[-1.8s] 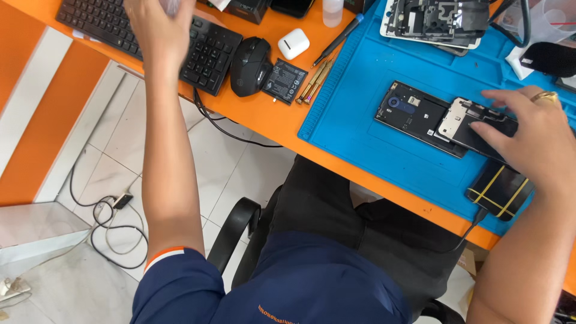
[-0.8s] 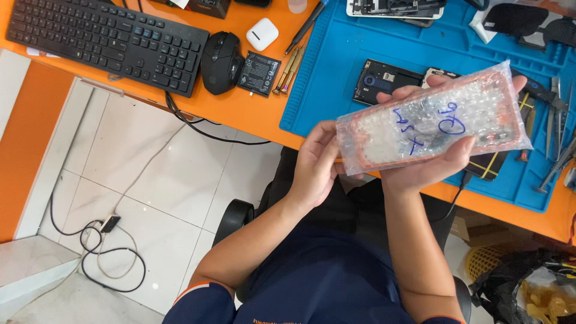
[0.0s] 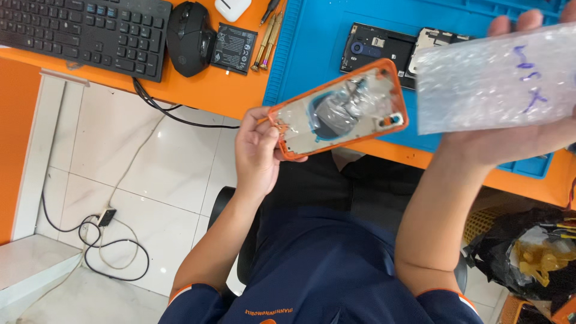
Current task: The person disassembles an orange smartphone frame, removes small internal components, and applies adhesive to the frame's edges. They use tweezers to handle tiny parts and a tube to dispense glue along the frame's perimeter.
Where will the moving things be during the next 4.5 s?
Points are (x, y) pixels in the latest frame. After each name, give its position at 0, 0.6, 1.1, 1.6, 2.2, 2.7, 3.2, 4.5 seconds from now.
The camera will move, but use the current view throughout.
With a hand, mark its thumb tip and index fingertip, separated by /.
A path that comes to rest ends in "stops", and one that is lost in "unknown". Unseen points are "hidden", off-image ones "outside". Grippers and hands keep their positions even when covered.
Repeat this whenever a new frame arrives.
orange smartphone frame: (337, 110) (361, 83) (379, 91) (375, 93) (345, 116) (343, 118) (353, 110) (351, 113)
bubble wrap sleeve with blue writing: (500, 79) (327, 75) (323, 75) (101, 1) (105, 26) hidden hidden hidden
clear bag of dark metal parts: (342, 108) (364, 71) (377, 89) (374, 92) (339, 110) (344, 108) (346, 117) (345, 126)
small clear bag for orange parts: (290, 124) (321, 115) (346, 135) (351, 138) (348, 150) (345, 160) (346, 155) hidden
left hand: (277, 131)/(274, 119) (310, 139)/(295, 119) (273, 117)/(278, 111) (83, 7)/outside (331, 123)/(351, 78) (324, 107)/(317, 126) (332, 148)/(339, 139) (338, 141)/(350, 121)
right hand: outside/(569, 17) (394, 83)/(370, 60) (397, 90)/(390, 81) (375, 93)/(376, 69) (355, 108)/(343, 89) (355, 106)/(337, 90) (359, 96)/(354, 82) (357, 104)/(360, 74)

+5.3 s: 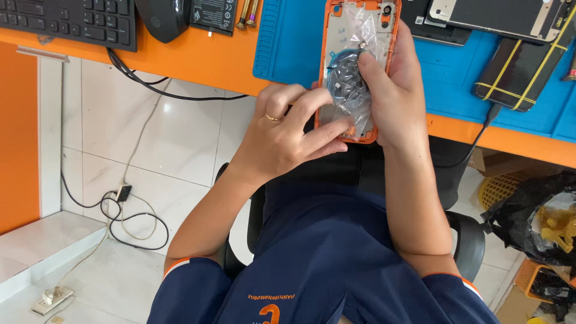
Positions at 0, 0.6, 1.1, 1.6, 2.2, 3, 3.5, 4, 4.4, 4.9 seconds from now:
orange smartphone frame: (358, 70) (353, 73) (340, 82) (342, 76) (354, 74) (359, 82) (363, 90) (351, 80) (341, 71) (370, 73)
clear bag of dark metal parts: (353, 79) (345, 83) (333, 97) (338, 96) (348, 97) (356, 95) (361, 96) (349, 84) (338, 70) (278, 41)
small clear bag for orange parts: (355, 126) (345, 86) (333, 38) (345, 30) (360, 39) (366, 46) (369, 51) (357, 43) (347, 46) (269, 1)
orange SIM tray: hidden hidden hidden (346, 25) (361, 34) (371, 36) (372, 44) (360, 35) (346, 60) (267, 0)
left hand: (354, 140)/(344, 128) (336, 125)/(336, 116) (334, 63)/(331, 55) (328, 99)/(333, 90) (333, 107)/(343, 99) unknown
right hand: (364, 55)/(370, 21) (353, 68)/(362, 29) (339, 77)/(356, 22) (344, 69)/(335, 54) (365, 78)/(348, 53) (383, 71)/(408, 14) (387, 78)/(402, 27) (380, 71)/(385, 20) (378, 58)/(379, 18) (374, 64)/(371, 23)

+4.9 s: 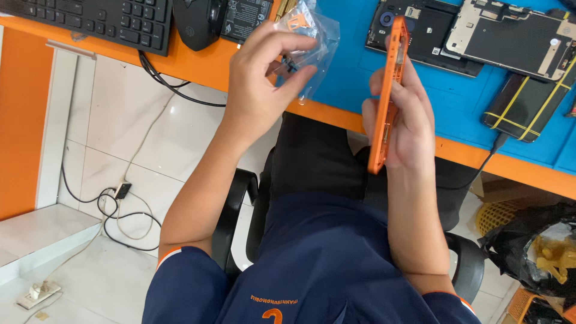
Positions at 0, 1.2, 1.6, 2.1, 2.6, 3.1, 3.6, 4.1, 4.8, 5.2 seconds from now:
orange smartphone frame: (388, 95) (377, 102) stops
clear bag of dark metal parts: (306, 59) (293, 49) (260, 24) (252, 17) stops
small clear bag for orange parts: (300, 22) (276, 23) (239, 17) (341, 64) (358, 22) (347, 50) (344, 60) (344, 67) (326, 77) (333, 54)
orange SIM tray: (298, 22) (280, 22) hidden hidden hidden hidden hidden hidden hidden (333, 52)
left hand: (315, 70)/(315, 53) (269, 43)/(266, 15) (242, 34)/(228, 10) (332, 76)/(328, 31) (341, 51)/(342, 55) (346, 59)/(344, 60) (350, 76)/(342, 79) (347, 82)/(342, 85) (328, 89)/(328, 93) (316, 69)/(335, 70)
right hand: (390, 86)/(389, 48) (383, 68)/(376, 55) (381, 69)/(374, 68) (360, 64)/(354, 65) (363, 57)/(388, 40) (344, 66)/(343, 60) (349, 71)/(339, 73) (350, 82)/(339, 82) (342, 93)/(343, 96) (344, 74)/(350, 74)

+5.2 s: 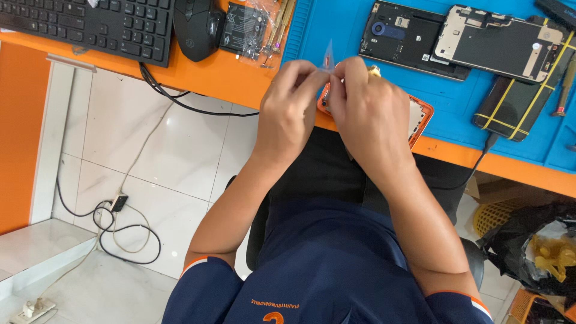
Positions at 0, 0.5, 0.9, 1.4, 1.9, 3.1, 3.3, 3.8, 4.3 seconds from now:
orange smartphone frame: (376, 108) (376, 108) (376, 108) (376, 108) (376, 108) (395, 96) (396, 98) (399, 102) (403, 106)
small clear bag for orange parts: (328, 63) (344, 45) (329, 33) (325, 30) (288, 24) hidden hidden hidden hidden
orange SIM tray: (328, 61) (359, 45) (349, 44) (336, 43) (324, 41) stops
left hand: (312, 78)/(331, 78) (307, 58)/(318, 53) (324, 41)/(326, 41) (321, 30)/(323, 35) (280, 17)/(279, 17) (302, 18)/(309, 33) (318, 23)/(313, 38) (356, 66)/(346, 89) (364, 76)/(348, 92)
right hand: (339, 82)/(345, 82) (362, 27)/(355, 40) (336, 25)/(339, 25) (340, 19)/(347, 24) (355, 134)/(382, 73) (393, 114)/(394, 96) (407, 109)/(393, 104) (396, 96)/(390, 109) (400, 95)/(393, 114)

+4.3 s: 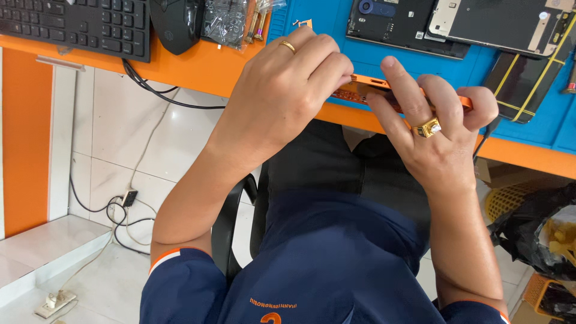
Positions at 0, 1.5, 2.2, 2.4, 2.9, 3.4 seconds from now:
orange smartphone frame: (385, 95) (384, 94) (419, 117) (423, 125) (417, 120) (387, 110)
left hand: (345, 63)/(329, 81) (344, 64)/(349, 65) (350, 79)/(361, 85) (354, 87)/(362, 91) (370, 154)/(374, 78) (346, 149)/(362, 64)
right hand: (389, 81)/(382, 102) (383, 102)/(380, 106) (385, 176)/(424, 66) (384, 179)/(420, 87) (380, 165)/(419, 85) (360, 152)/(395, 64)

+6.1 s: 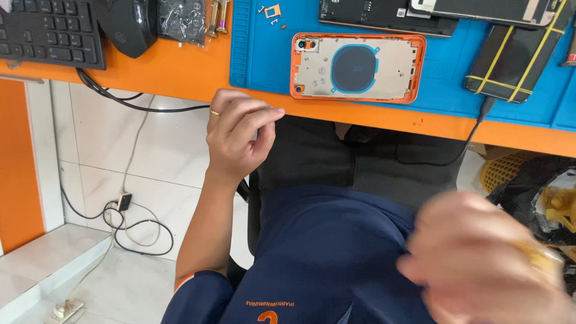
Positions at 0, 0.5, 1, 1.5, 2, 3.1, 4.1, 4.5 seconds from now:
orange smartphone frame: (357, 68) (357, 68) (362, 70) (371, 68) (423, 184) (378, 178) (385, 94) (399, 89)
left hand: (265, 111)/(280, 118) (299, 129)/(300, 114) (332, 112)/(336, 25) (338, 98)/(337, 33) (358, 174)/(369, 189) (323, 201)/(389, 134) (308, 146)/(308, 112) (307, 147)/(303, 118)
right hand: (438, 264)/(442, 256) (384, 201)/(384, 183) (376, 212)/(377, 200) (376, 211)/(369, 202) (529, 153)/(419, 111) (399, 155)/(370, 127) (419, 87)/(411, 52) (429, 82)/(418, 46)

